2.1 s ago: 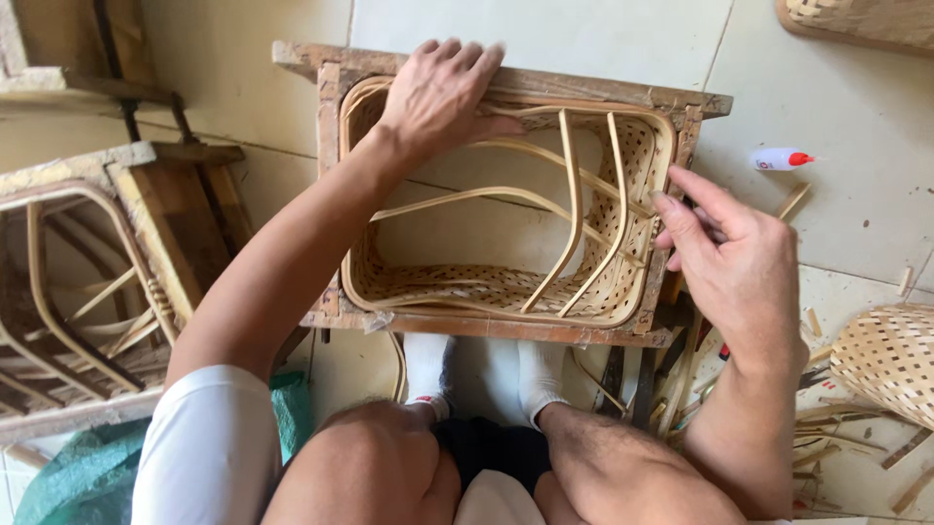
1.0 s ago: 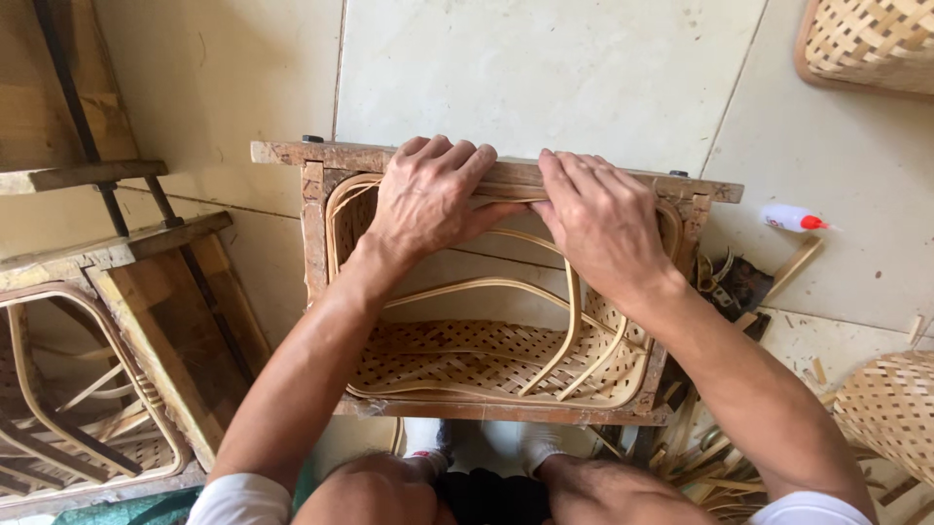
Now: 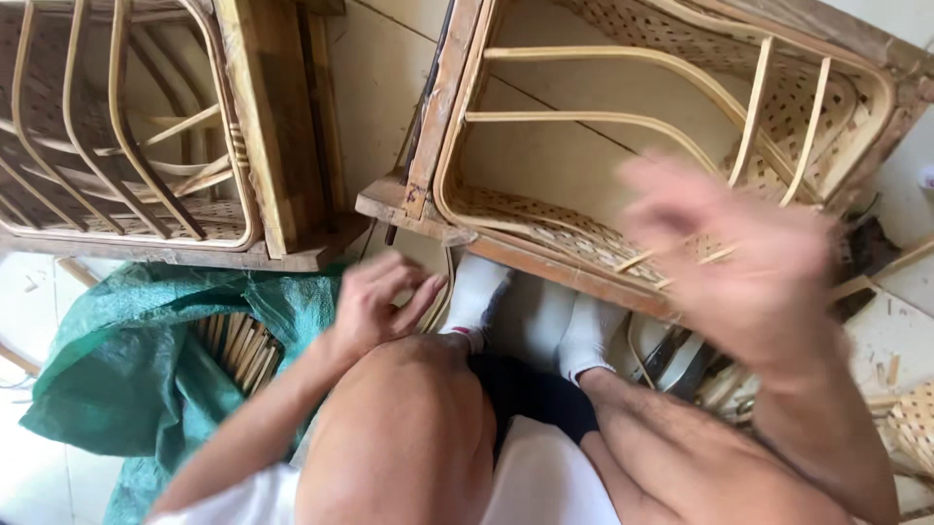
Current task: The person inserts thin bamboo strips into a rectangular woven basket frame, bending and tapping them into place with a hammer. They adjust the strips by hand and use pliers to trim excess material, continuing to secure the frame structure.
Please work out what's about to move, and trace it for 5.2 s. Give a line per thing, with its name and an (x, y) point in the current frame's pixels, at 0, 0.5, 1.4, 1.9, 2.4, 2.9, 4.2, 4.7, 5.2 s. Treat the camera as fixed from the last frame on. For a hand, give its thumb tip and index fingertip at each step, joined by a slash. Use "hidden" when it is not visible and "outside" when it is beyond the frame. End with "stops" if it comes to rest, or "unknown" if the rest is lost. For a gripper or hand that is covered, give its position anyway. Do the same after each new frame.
wooden mold frame holding a woven basket: (642, 131) (642, 131) (639, 140) (634, 134) (626, 130) (620, 129) (618, 124) (636, 110) (636, 110)
curved bamboo strip: hidden (400, 285) (708, 176) (710, 163) (707, 133) (704, 127) (651, 169) (623, 123) (623, 123)
left hand: (442, 272)/(431, 268) (436, 335)/(426, 296) (517, 275)/(542, 227) (517, 270)/(541, 232) (528, 268)/(543, 234) (530, 279)/(545, 241) (660, 20)/outside (474, 189)/(480, 153) (422, 275)/(417, 276)
right hand: (648, 215)/(651, 176) (507, 300)/(505, 264) outside/(721, 37) (741, 58)/(776, 16) (702, 57)/(736, 11) (683, 67)/(718, 16) (667, 64)/(687, 28) (733, 52)/outside (754, 121)/(733, 107)

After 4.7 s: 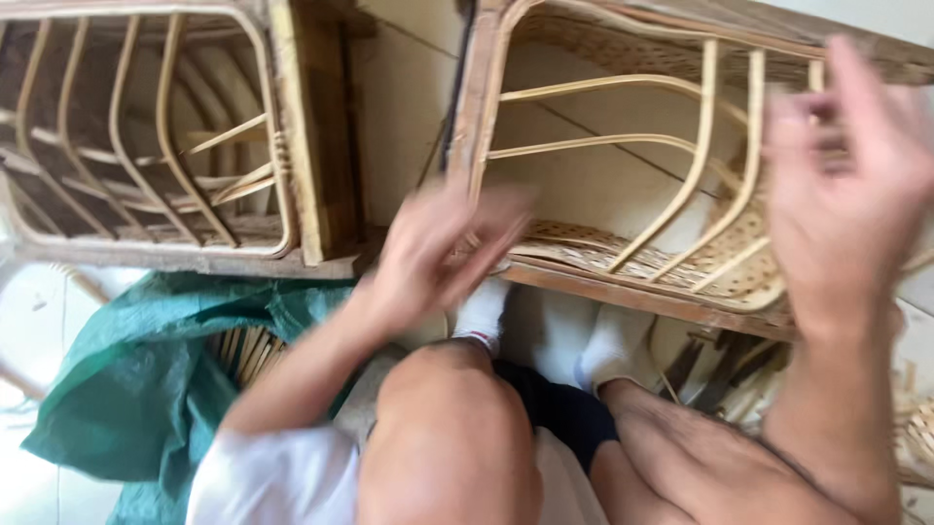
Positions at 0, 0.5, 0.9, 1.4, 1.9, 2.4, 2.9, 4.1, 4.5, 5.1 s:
wooden mold frame holding a woven basket: (671, 153) (671, 153) (671, 153) (639, 151) (639, 161) (638, 167) (632, 163) hidden hidden (624, 159)
curved bamboo strip: hidden (429, 274) (431, 238) (669, 198) (646, 196) (630, 203) (624, 201) (627, 191) (620, 184) (613, 182)
left hand: (514, 228)/(524, 197) (439, 300)/(433, 300) (438, 290)/(433, 285) (524, 291)/(543, 240) (534, 293)/(546, 251) (526, 293)/(541, 261) (527, 295)/(539, 259) unknown
right hand: (767, 108)/(803, 59) (785, 170)/(762, 155) (596, 183)/(617, 112) (735, 16)/(709, 3) (678, 63)/(707, 14) (650, 71)/(671, 28) (657, 73)/(679, 32) (639, 80)/(666, 38) (634, 80)/(655, 42) (619, 71)/(653, 43)

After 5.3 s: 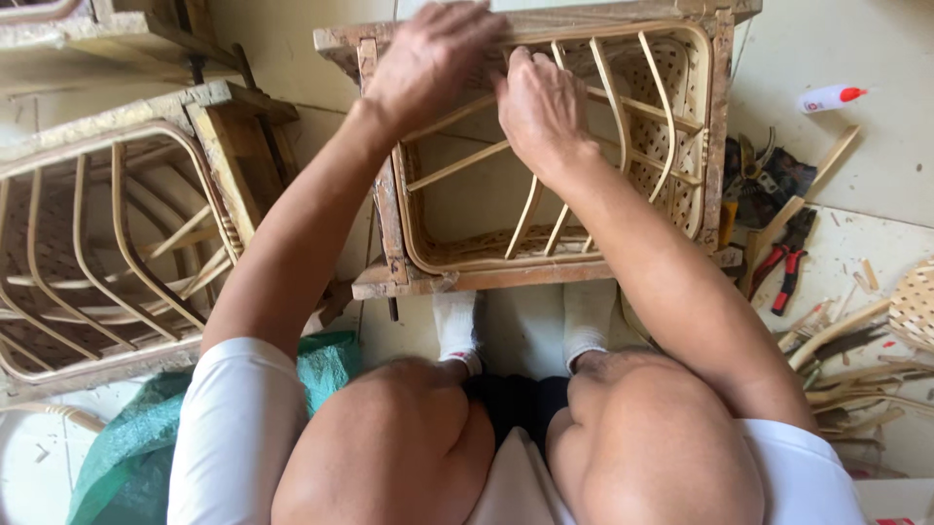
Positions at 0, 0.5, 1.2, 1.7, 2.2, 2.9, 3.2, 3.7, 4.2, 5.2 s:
wooden mold frame holding a woven basket: (552, 149) (551, 136) (519, 137) (523, 150) (559, 150) (556, 148) (558, 149) (545, 151) (532, 145) (518, 139)
curved bamboo strip: (537, 175) (533, 169) (516, 144) stops
ball-peen hammer: hidden hidden (703, 351) (705, 345) (637, 285) (603, 269) (590, 256) (593, 290) (579, 59) (626, 115)
left hand: (481, 56)/(499, 12) (497, 87)/(515, 28) (463, 291)/(471, 240) (444, 292)/(437, 250) (434, 297)/(430, 263) (436, 288)/(431, 269) (432, 298)/(431, 272) (431, 295)/(423, 260) outside/(389, 6) (361, 34)/(354, 14)
right hand: (512, 76)/(521, 72) (515, 73)/(521, 53) (715, 297)/(725, 297) (711, 315)/(718, 305) (568, 235)/(572, 271) (500, 224)/(530, 270) (495, 214)/(518, 257) (506, 235)/(524, 274) (525, 49)/(525, 42) (583, 91)/(581, 110)

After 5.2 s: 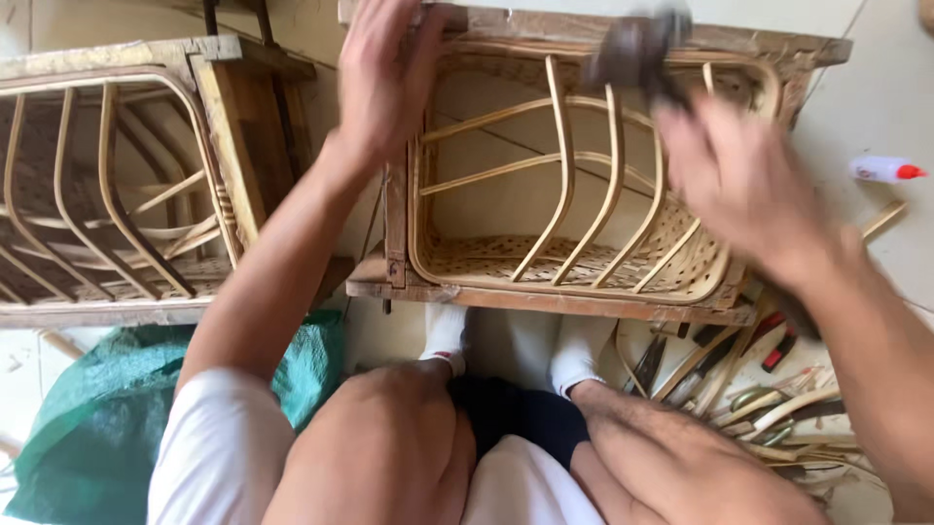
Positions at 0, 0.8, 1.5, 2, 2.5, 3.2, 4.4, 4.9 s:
wooden mold frame holding a woven basket: (581, 168) (600, 151) (605, 143) (584, 183) (576, 172) (558, 175) (546, 170) (537, 157)
ball-peen hammer: (715, 182) (650, 327) (531, 241) (563, 152) (694, 109) (897, 172) (787, 320) (743, 379)
left hand: (436, 19)/outside (453, 308)/(392, 220) (395, 252)/(381, 201) (452, 226)/(368, 153) (426, 208)/(367, 141) (500, 86)/outside (560, 64)/(502, 29) (515, 14)/(502, 23)
right hand: (666, 137)/(654, 152) (561, 246)/(559, 290) (457, 216)/(479, 220) (486, 81)/(498, 97) (611, 69)/(612, 90) (857, 98)/(829, 95) (762, 285)/(754, 265) (725, 349)/(719, 332)

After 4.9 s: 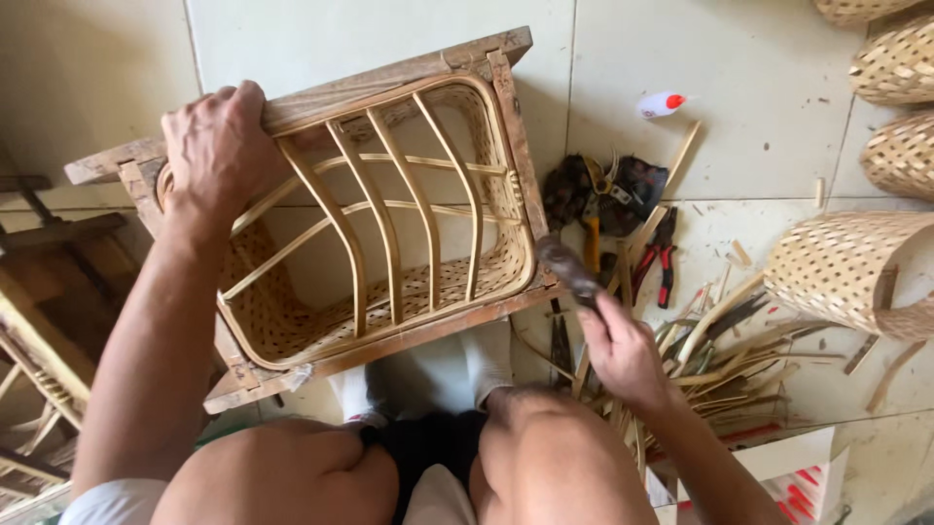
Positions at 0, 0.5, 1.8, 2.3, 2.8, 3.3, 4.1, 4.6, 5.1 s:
wooden mold frame holding a woven basket: (350, 222) (316, 109) (353, 109) (375, 114) (352, 130) (336, 135) (327, 116) (309, 102) (315, 104)
ball-peen hammer: (616, 338) (600, 303) (366, 310) (345, 273) (452, 219) (580, 276) (552, 67) (521, 15) (284, 132)
left hand: (260, 115)/(254, 127) (121, 75)/(130, 87) (319, 343)/(250, 284) (321, 345)/(274, 297) (270, 272)/(241, 224) (327, 319)/(349, 286) (314, 326)/(346, 288) (323, 324)/(316, 291) (252, 237)/(221, 195)
right hand: (593, 316)/(586, 301) (577, 286)/(575, 262) (307, 314)/(275, 269) (275, 265)/(245, 220) (404, 173)/(406, 174) (549, 255)/(540, 238) (490, 2)/(486, 3) outside (200, 116)/(192, 104)

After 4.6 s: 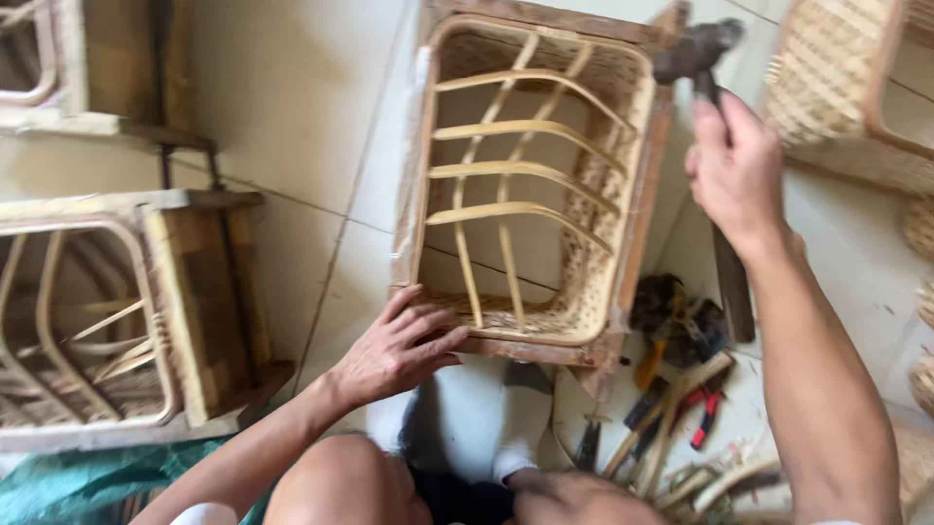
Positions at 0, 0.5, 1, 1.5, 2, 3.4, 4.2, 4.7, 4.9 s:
wooden mold frame holding a woven basket: (533, 182) (526, 184) (528, 191) (530, 196) (532, 204) (526, 205) (515, 218) (528, 209) (524, 217)
ball-peen hammer: (719, 182) (518, 201) (507, 258) (487, 324) (541, 353) (560, 348) (561, 420) (608, 422) (669, 433)
left hand: (442, 355)/(463, 327) (413, 258)/(393, 214) (409, 303)/(391, 256) (402, 345)/(398, 276) (420, 289)/(383, 232) (409, 285)/(407, 240) (395, 342)/(389, 298) (418, 358)/(469, 338) (418, 358)/(470, 334)
right hand: (694, 111)/(685, 118) (468, 168)/(454, 153) (446, 232)/(432, 193) (437, 309)/(421, 264) (547, 287)/(506, 302) (549, 296)/(523, 291) (524, 409)/(518, 364) (578, 409)/(577, 367) (638, 402)/(629, 387)

